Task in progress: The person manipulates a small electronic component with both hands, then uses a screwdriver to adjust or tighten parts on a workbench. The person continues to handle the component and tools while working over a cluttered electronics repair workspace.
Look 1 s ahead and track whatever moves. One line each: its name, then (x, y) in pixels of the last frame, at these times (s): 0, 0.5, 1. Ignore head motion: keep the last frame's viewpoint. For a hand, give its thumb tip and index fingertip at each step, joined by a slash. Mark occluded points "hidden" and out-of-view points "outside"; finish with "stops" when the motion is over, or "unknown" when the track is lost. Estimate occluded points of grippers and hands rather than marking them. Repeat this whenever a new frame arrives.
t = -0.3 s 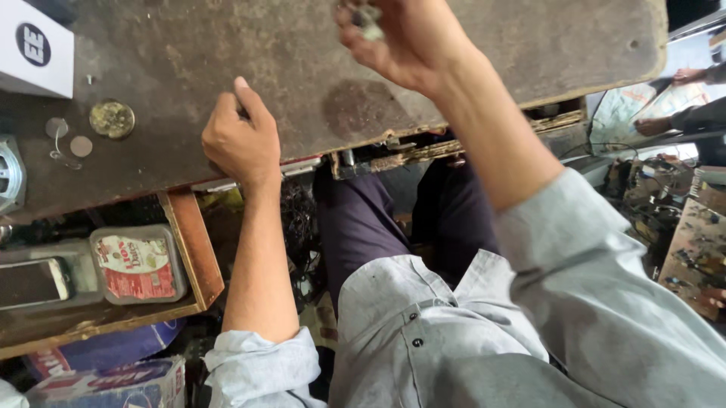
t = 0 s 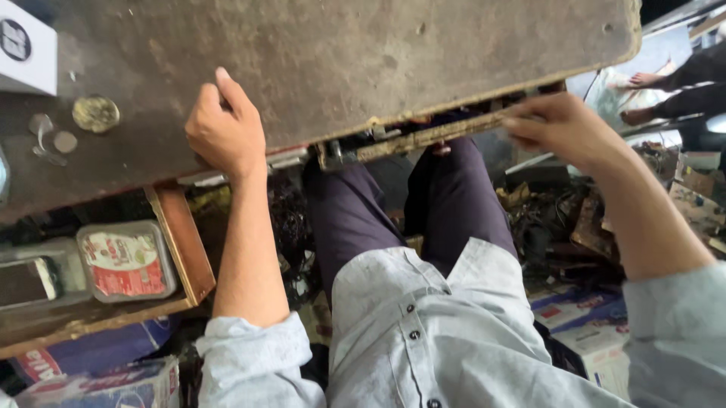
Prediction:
right hand: (511, 130)/(512, 135) (546, 283)/(542, 289) (591, 224)/(579, 225)

